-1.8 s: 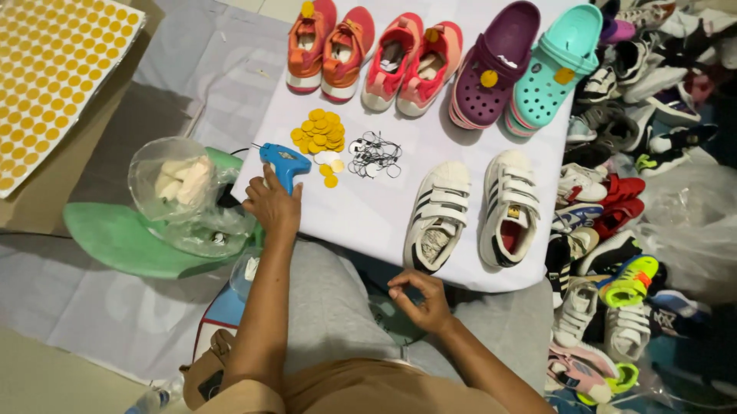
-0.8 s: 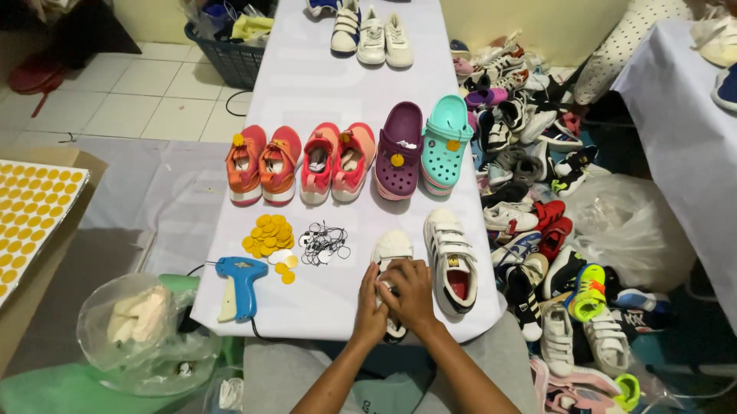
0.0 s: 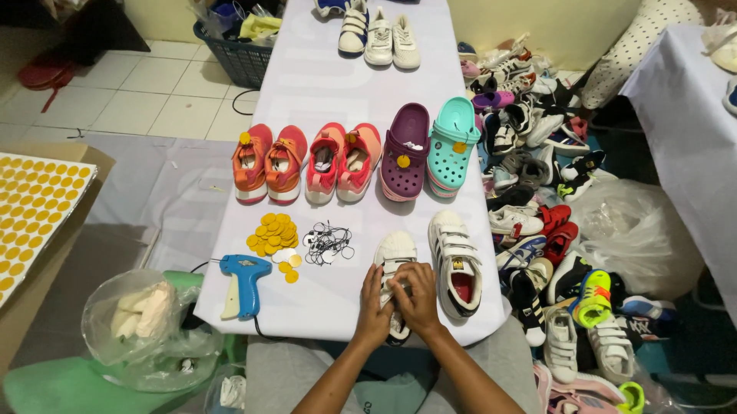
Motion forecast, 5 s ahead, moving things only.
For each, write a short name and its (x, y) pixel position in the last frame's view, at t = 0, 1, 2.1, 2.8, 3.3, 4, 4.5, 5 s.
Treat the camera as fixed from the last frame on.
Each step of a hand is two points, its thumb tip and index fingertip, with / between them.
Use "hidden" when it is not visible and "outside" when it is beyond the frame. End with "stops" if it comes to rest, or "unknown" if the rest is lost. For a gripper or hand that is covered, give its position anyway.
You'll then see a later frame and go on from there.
left hand: (388, 305)/(381, 267) (387, 301)/(381, 267) (386, 297)/(390, 286) (385, 295)/(392, 264) (392, 289)/(394, 279) (395, 283)/(389, 274) (401, 282)/(399, 275) (382, 281)/(385, 274)
right hand: (389, 282)/(392, 283) (397, 282)/(400, 283) (386, 287)/(388, 268) (448, 266)/(442, 263) (401, 288)/(399, 266) (405, 290)/(406, 258) (407, 288)/(406, 258) (405, 283)/(406, 254)

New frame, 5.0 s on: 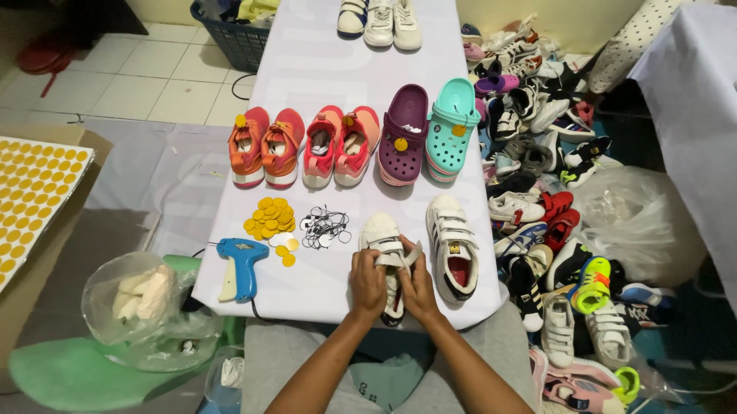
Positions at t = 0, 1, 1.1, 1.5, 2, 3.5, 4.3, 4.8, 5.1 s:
white velcro sneaker with black stripes: (386, 268) (383, 265) (382, 265) (381, 256) (380, 253) (377, 261) (377, 264) (382, 271) (382, 268)
left hand: (379, 266)/(383, 259) (381, 262)/(382, 244) (380, 261)/(384, 245) (379, 254)/(382, 243) (379, 252)/(388, 240) (369, 248)/(365, 245) (385, 238)/(389, 235) (378, 251)/(386, 242) (382, 259)/(391, 235)
right hand: (402, 269)/(403, 240) (401, 269)/(403, 241) (401, 267)/(404, 240) (401, 263)/(407, 233) (399, 260)/(406, 227) (397, 264)/(390, 237) (391, 272)/(385, 239) (386, 261)/(386, 244) (390, 264)/(387, 246)

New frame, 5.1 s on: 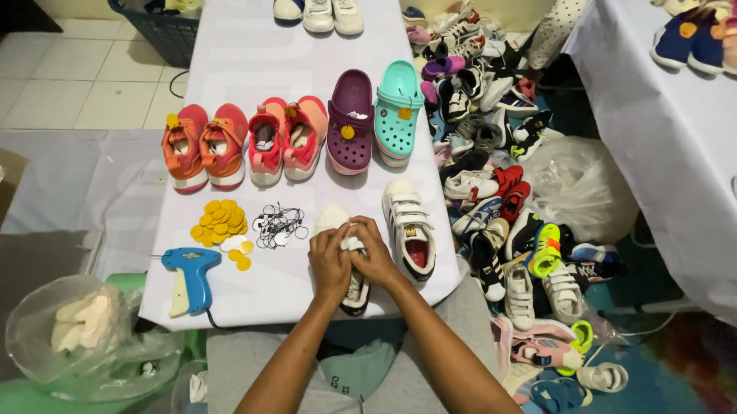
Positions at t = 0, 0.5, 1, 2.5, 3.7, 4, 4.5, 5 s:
left hand: (343, 251)/(350, 226) (347, 243)/(350, 236) (347, 247)/(348, 237) (358, 237)/(350, 228) (364, 250)/(359, 237) (361, 251)/(354, 236) (348, 251)/(334, 233) (347, 267)/(321, 227)
right hand: (352, 255)/(346, 237) (352, 254)/(350, 241) (352, 253)/(348, 242) (352, 225)/(354, 227) (376, 240)/(374, 229) (360, 235)/(356, 231) (367, 219)/(358, 220) (329, 243)/(325, 231)

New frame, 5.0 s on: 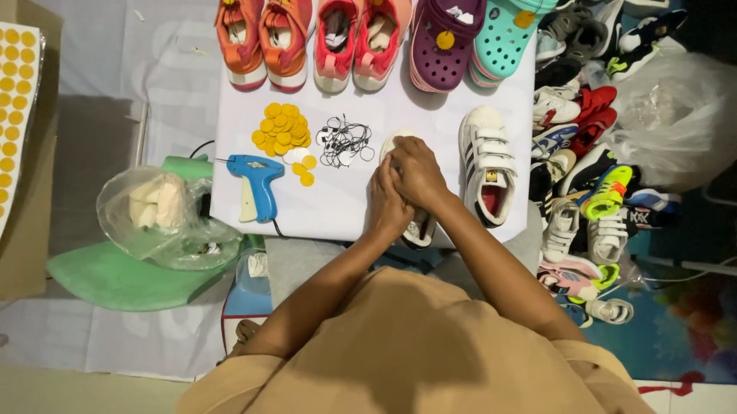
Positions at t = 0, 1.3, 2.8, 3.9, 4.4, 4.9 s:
white velcro sneaker with black stripes: (409, 189) (412, 188) (424, 189) (431, 180) (422, 180) (433, 174)
left hand: (410, 200)/(390, 155) (412, 200)/(401, 162) (431, 181)/(424, 151) (443, 136)/(445, 126) (445, 148)/(447, 156) (454, 141)/(443, 124)
right hand: (394, 172)/(390, 157) (420, 150)/(413, 148) (442, 137)/(441, 140) (444, 160)/(443, 138) (444, 150)/(451, 130) (455, 129)/(456, 127)

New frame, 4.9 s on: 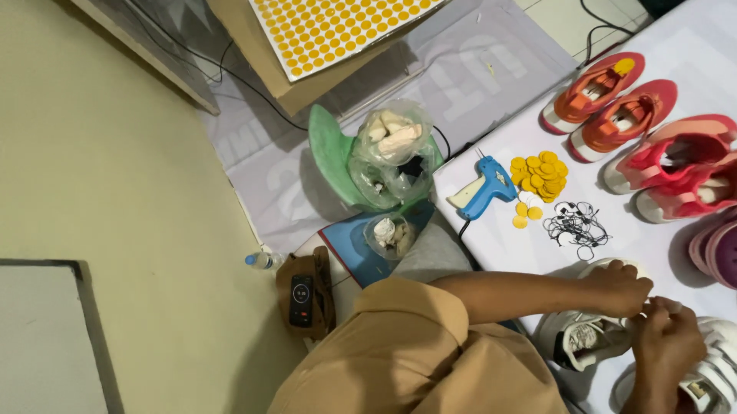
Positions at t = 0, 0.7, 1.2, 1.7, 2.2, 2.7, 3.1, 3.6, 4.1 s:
white velcro sneaker with black stripes: (593, 317) (605, 325) (604, 320) (563, 310) (562, 309) (557, 308) (563, 307) (561, 306) (557, 309)
left hand: (644, 315)/(640, 293) (639, 306)/(634, 298) (623, 292)/(613, 299) (594, 288)/(574, 281) (581, 291)/(561, 286) (579, 290)/(561, 288) (568, 276)/(560, 279) (572, 302)/(571, 292) (570, 308)/(554, 300)
right hand: (664, 309)/(662, 307) (674, 314)/(668, 313) (672, 315)/(689, 315) (623, 304)/(639, 303) (620, 312)/(612, 303) (592, 300)/(599, 294) (600, 300)/(598, 298) (595, 304)/(602, 299) (590, 307)/(587, 304)

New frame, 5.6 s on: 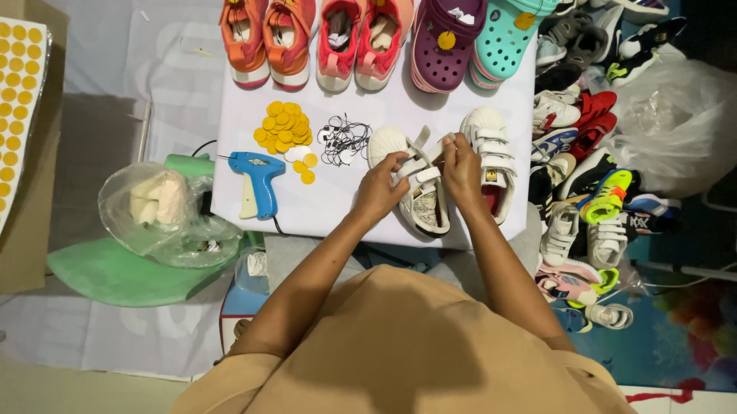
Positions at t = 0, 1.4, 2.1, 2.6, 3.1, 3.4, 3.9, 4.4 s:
white velcro sneaker with black stripes: (411, 181) (409, 185) (409, 186) (398, 171) stops
left hand: (406, 182)/(408, 158) (407, 180)/(410, 168) (406, 181)/(409, 167) (399, 162)/(401, 148) (399, 163)/(402, 147) (400, 171)/(398, 158) (405, 180)/(399, 169) (405, 183)/(397, 174)
right hand: (447, 140)/(441, 145) (421, 177)/(413, 167) (421, 176)/(412, 167) (419, 199)/(420, 167) (423, 200)/(423, 173) (422, 194)/(425, 165) (422, 162)/(414, 151) (432, 151)/(427, 140)

